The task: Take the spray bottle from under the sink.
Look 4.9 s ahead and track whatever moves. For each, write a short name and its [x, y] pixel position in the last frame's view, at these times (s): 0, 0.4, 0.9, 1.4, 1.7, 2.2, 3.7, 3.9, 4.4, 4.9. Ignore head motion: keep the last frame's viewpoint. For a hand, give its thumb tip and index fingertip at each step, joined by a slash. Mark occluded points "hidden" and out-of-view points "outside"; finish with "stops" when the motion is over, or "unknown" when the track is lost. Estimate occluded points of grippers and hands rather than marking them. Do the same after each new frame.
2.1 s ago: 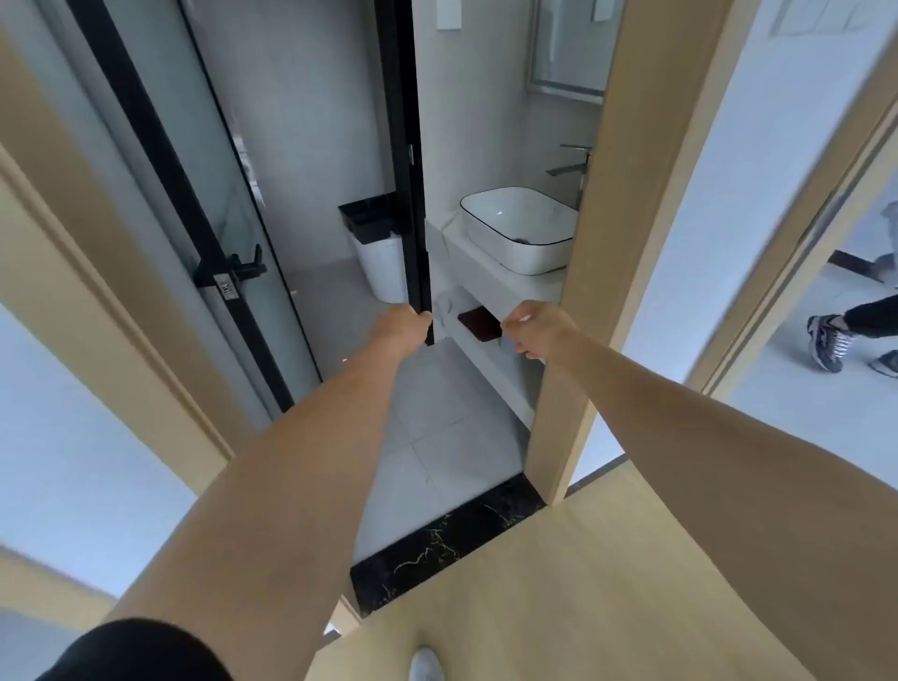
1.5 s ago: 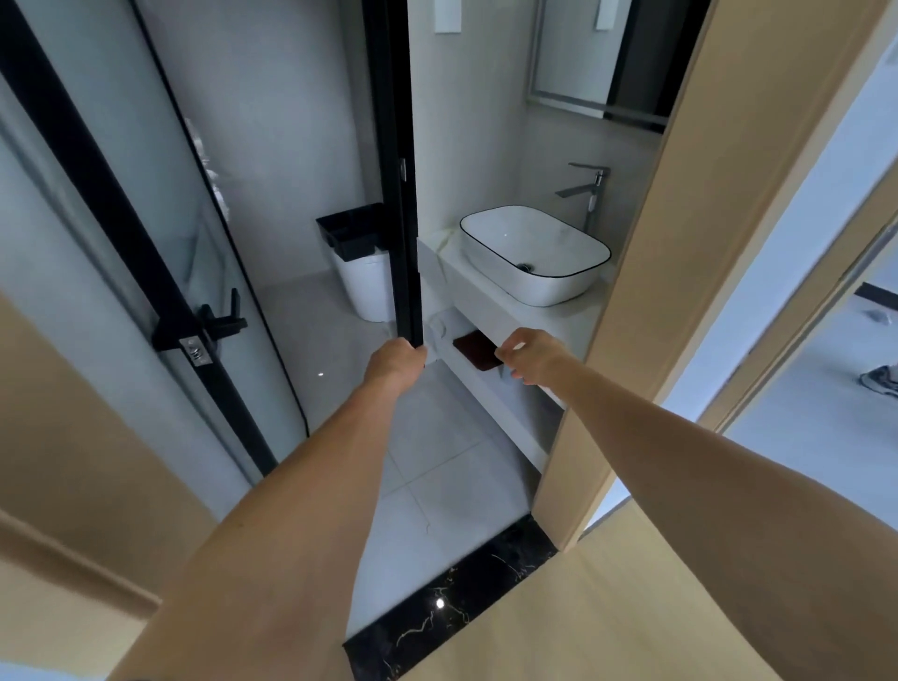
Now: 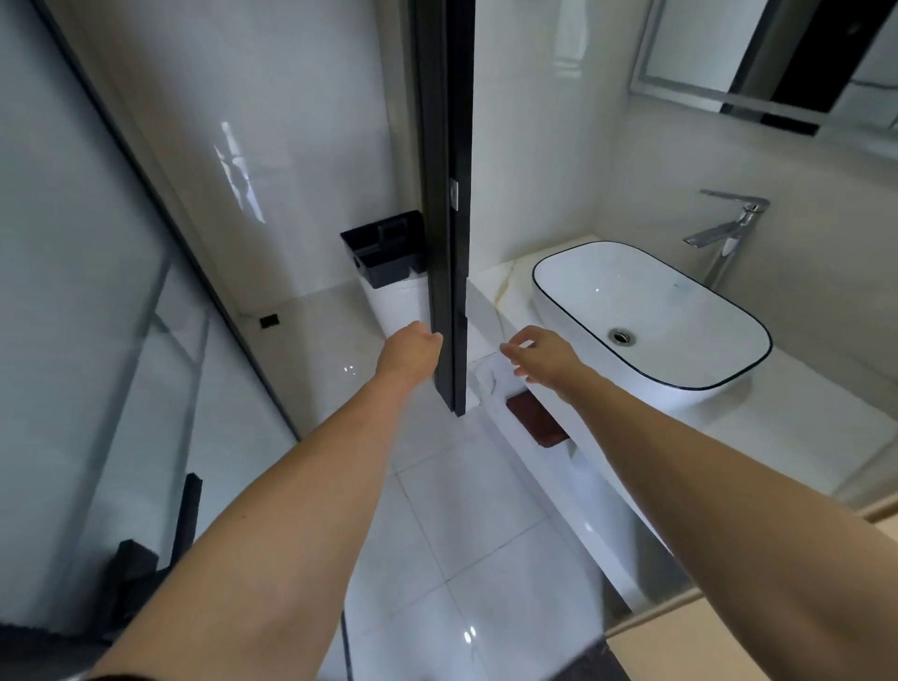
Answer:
white spray bottle with green trigger: hidden hidden hidden hidden hidden hidden [598, 451] [596, 458] [583, 506] [563, 553]
left hand: [430, 333]/[428, 346] [438, 335]/[434, 348] [492, 260]/[489, 272] [619, 238]/[621, 247] [671, 259]/[672, 271] [631, 343]/[638, 358] [574, 443]/[592, 445] [566, 445]/[589, 450] [562, 472]/[583, 488] [560, 515]/[563, 531]
right hand: [499, 345]/[507, 352] [489, 339]/[498, 348] [537, 256]/[541, 264] [647, 247]/[650, 257] [696, 277]/[698, 289] [629, 376]/[626, 388] [579, 446]/[606, 463] [581, 449]/[605, 469] [581, 496]/[595, 518] [561, 545]/[571, 567]

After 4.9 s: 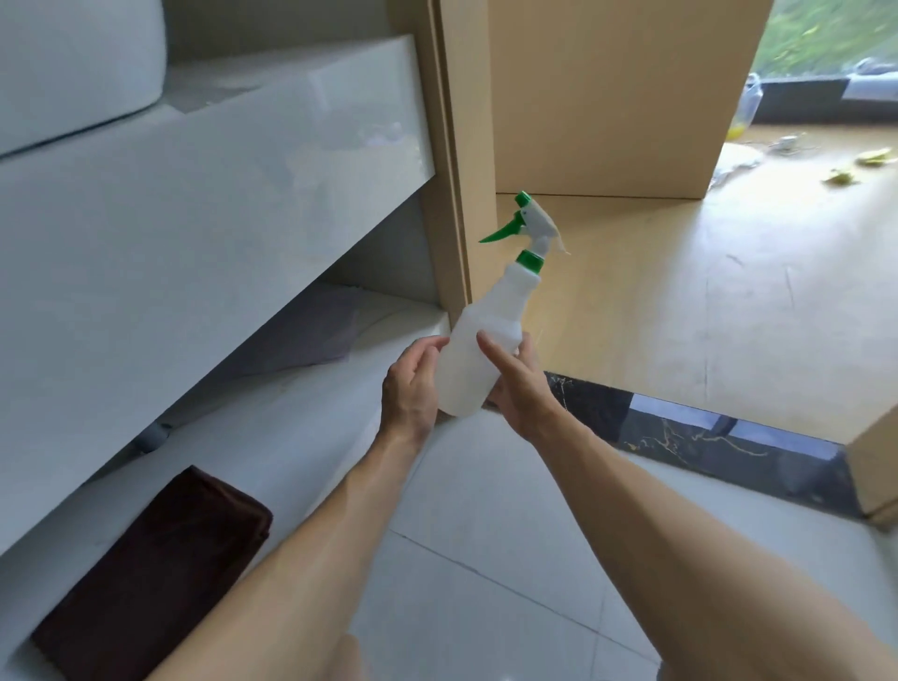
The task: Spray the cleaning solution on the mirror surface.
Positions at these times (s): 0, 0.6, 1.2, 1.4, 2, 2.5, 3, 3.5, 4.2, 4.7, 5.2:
white spray bottle with green trigger: [488, 326] outside hidden hidden hidden hidden hidden hidden hidden hidden hidden
left hand: [432, 348]/[453, 342] [411, 11]/[415, 13] unknown
right hand: [476, 338]/[491, 330] [444, 23]/[477, 35] unknown

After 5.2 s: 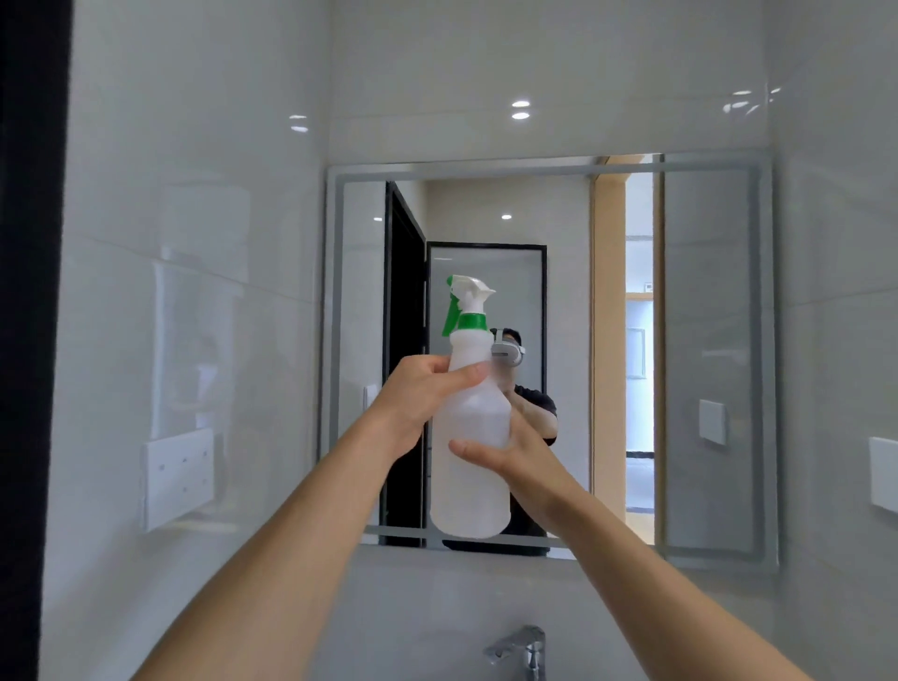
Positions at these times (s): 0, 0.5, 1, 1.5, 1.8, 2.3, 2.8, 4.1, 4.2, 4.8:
white spray bottle with green trigger: [470, 418] [416, 406] [379, 358] [382, 365] [389, 369] [437, 352] [476, 364] [628, 359] [645, 358] [707, 377]
left hand: [487, 370]/[488, 378] [454, 337]/[428, 317] [411, 288]/[389, 271] [390, 301]/[375, 282] [402, 309]/[388, 286] [453, 292]/[440, 268] [496, 306]/[486, 281] [664, 295]/[648, 262] [679, 295]/[664, 266] [740, 315]/[720, 291]
right hand: [447, 444]/[453, 400] [387, 443]/[396, 396] [346, 393]/[367, 349] [344, 408]/[371, 361] [352, 413]/[381, 364] [408, 393]/[432, 346] [442, 406]/[465, 356] [591, 400]/[622, 356] [608, 398]/[642, 356] [664, 415]/[694, 372]

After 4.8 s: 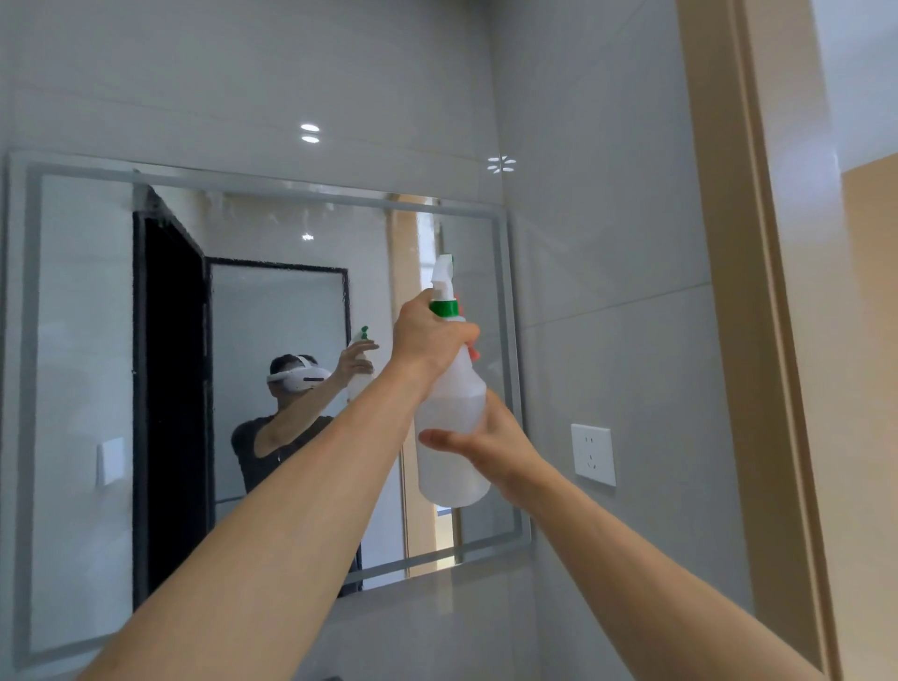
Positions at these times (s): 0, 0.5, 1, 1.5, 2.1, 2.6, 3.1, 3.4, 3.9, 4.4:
white spray bottle with green trigger: [452, 397] [472, 447] [478, 482] [395, 486] [271, 517] [135, 570] [14, 649] outside outside outside
left hand: [471, 343]/[458, 321] [491, 394]/[480, 372] [499, 428]/[484, 404] [408, 427]/[397, 402] [297, 452]/[287, 420] [182, 478]/[151, 450] [45, 559]/[27, 517] [1, 641]/outside outside outside
right hand: [415, 438]/[446, 392] [437, 489]/[468, 443] [443, 527]/[471, 476] [359, 539]/[394, 480] [222, 585]/[272, 507] [75, 661]/[145, 555] outside/[30, 646] outside outside outside

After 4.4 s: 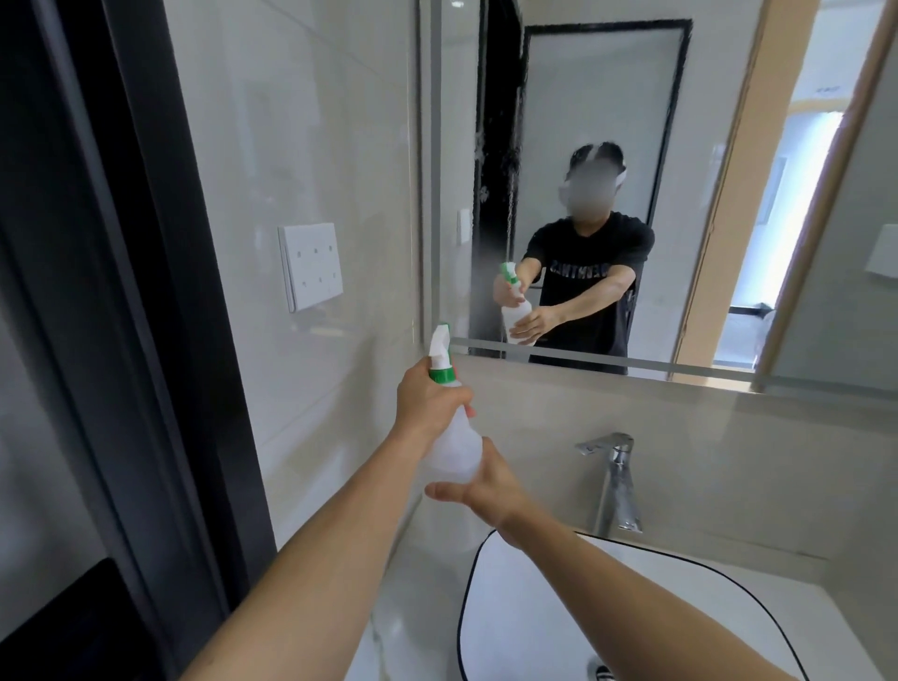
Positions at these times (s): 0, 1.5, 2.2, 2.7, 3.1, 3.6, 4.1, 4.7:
white spray bottle with green trigger: [453, 440] [667, 441] [795, 501] outside outside outside outside outside
left hand: [466, 400]/[457, 384] [728, 392]/[711, 358] [872, 458]/[856, 426] outside outside outside outside outside
right hand: [427, 491]/[456, 448] [628, 472]/[677, 433] [744, 534]/[798, 498] [841, 600]/[886, 549] [865, 597]/outside outside outside outside

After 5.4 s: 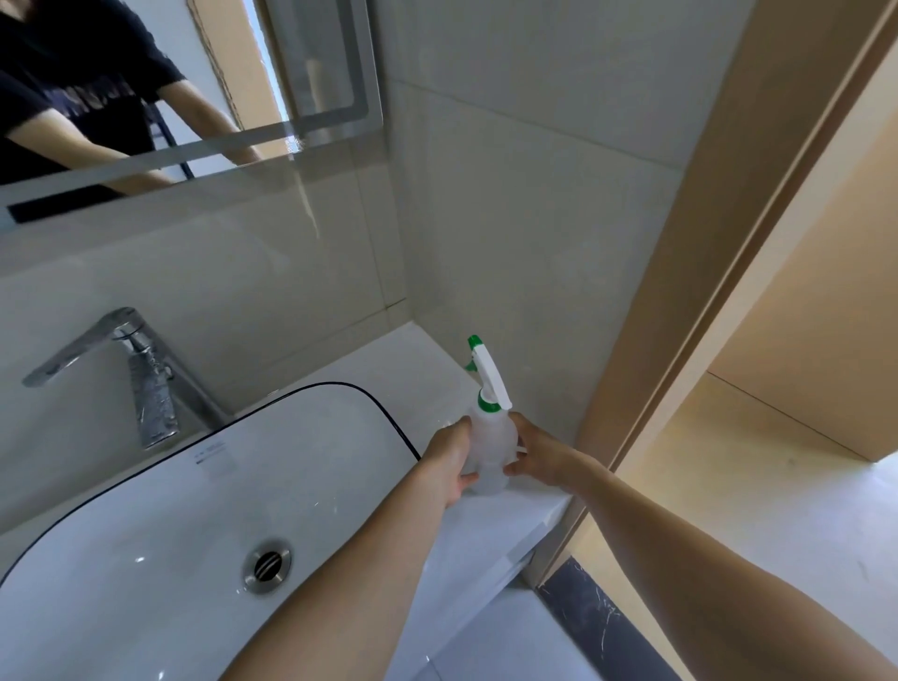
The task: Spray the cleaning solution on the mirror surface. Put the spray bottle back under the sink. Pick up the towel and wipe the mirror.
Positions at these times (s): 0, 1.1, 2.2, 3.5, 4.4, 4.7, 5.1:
left hand: [473, 420]/[481, 425] [499, 332]/[510, 270] [430, 674]/[428, 640] outside outside outside outside
right hand: [507, 476]/[497, 426] [755, 509]/[742, 417] outside/[493, 672] outside/[328, 676] outside outside/[376, 680] outside

